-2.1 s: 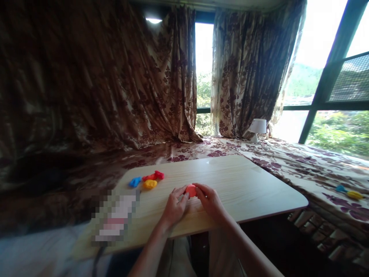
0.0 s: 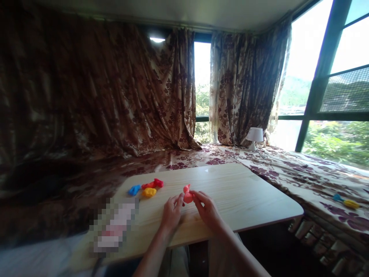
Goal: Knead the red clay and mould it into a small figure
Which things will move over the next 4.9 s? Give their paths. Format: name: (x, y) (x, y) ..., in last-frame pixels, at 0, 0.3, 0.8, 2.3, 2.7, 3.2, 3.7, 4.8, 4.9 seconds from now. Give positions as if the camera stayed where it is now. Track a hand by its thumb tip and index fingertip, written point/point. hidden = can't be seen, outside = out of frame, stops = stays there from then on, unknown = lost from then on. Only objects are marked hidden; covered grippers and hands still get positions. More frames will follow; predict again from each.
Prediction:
red clay figure: (188, 195) (189, 194) (189, 199) (189, 200) (189, 200) (191, 199) (192, 202) stops
left hand: (183, 194)/(186, 203) (185, 199)/(186, 195) (185, 201)/(186, 201) (187, 205)/(188, 199) (186, 202)/(186, 191) (190, 197)/(190, 191) (191, 197)/(192, 192) (191, 200)/(192, 195) (191, 201)/(192, 195)
right hand: (195, 197)/(188, 192) (193, 198)/(190, 196) (192, 203)/(190, 200) (193, 203)/(190, 200) (195, 200)/(191, 192) (194, 195)/(190, 189) (194, 194)/(191, 194) (194, 195)/(193, 199) (195, 194)/(194, 199)

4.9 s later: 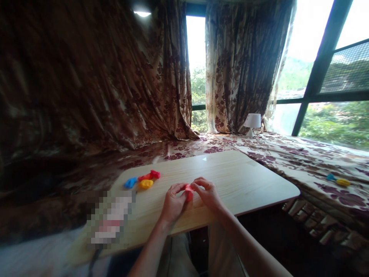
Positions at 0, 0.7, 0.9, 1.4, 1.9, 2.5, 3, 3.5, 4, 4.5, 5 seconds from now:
red clay figure: (189, 192) (189, 186) (190, 185) (190, 186) (189, 187) stops
left hand: (188, 190)/(189, 184) (183, 186)/(184, 181) (180, 184)/(183, 183) stops
right hand: (192, 184)/(191, 188) (189, 190)/(187, 183) (190, 190)/(188, 183) (190, 190)/(187, 185) (189, 191)/(187, 186) (189, 191)/(187, 187) (190, 192)/(186, 186) (190, 193)/(185, 189) stops

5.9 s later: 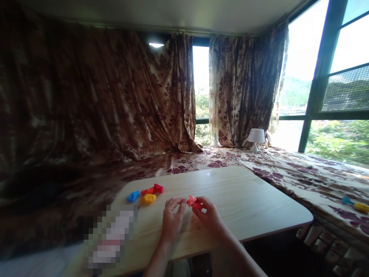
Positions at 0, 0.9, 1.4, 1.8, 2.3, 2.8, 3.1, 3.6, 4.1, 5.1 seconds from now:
left hand: (185, 201)/(187, 201) (187, 203)/(188, 205) (187, 202)/(189, 205) (186, 202)/(189, 203) (185, 203)/(189, 201) (191, 207)/(193, 201) (189, 206)/(190, 203) (192, 209)/(191, 204) (193, 208)/(194, 204) (193, 208)/(194, 205)
right hand: (195, 208)/(192, 204) (194, 207)/(191, 204) (195, 206)/(191, 206) (194, 206)/(191, 205) (195, 204)/(192, 204) (196, 203)/(190, 201) (198, 205)/(190, 202) (197, 201)/(195, 203) (200, 197)/(197, 201) (199, 198)/(196, 203)

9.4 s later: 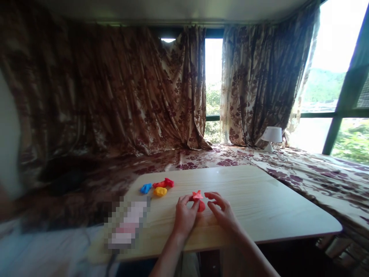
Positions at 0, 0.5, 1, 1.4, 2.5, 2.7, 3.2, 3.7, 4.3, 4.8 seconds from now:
red clay figure: (198, 200) (200, 197) (201, 200) (203, 202) (203, 203) (203, 203) stops
right hand: (208, 202)/(203, 195) (201, 207)/(198, 199) (203, 207)/(199, 200) (203, 205)/(201, 203) (203, 204)/(200, 203) (203, 206)/(200, 205) stops

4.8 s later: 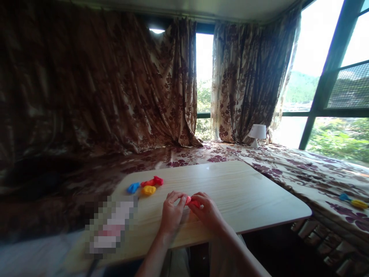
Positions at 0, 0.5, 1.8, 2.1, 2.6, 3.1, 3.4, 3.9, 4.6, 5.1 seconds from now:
left hand: (185, 195)/(188, 197) (186, 195)/(188, 197) (192, 200)/(193, 192) (190, 201)/(194, 194) (194, 202)/(195, 199) (193, 203)/(195, 201) (193, 203)/(196, 202) (194, 202)/(197, 199) (192, 202)/(196, 198) (191, 202)/(193, 200)
right hand: (190, 204)/(187, 202) (190, 203)/(187, 202) (193, 197)/(189, 199) (199, 192)/(194, 191) (196, 194)/(195, 196) (196, 194)/(194, 199) (198, 192)/(195, 197) (192, 190)/(190, 196) (193, 187)/(189, 193) (192, 194)/(191, 198)

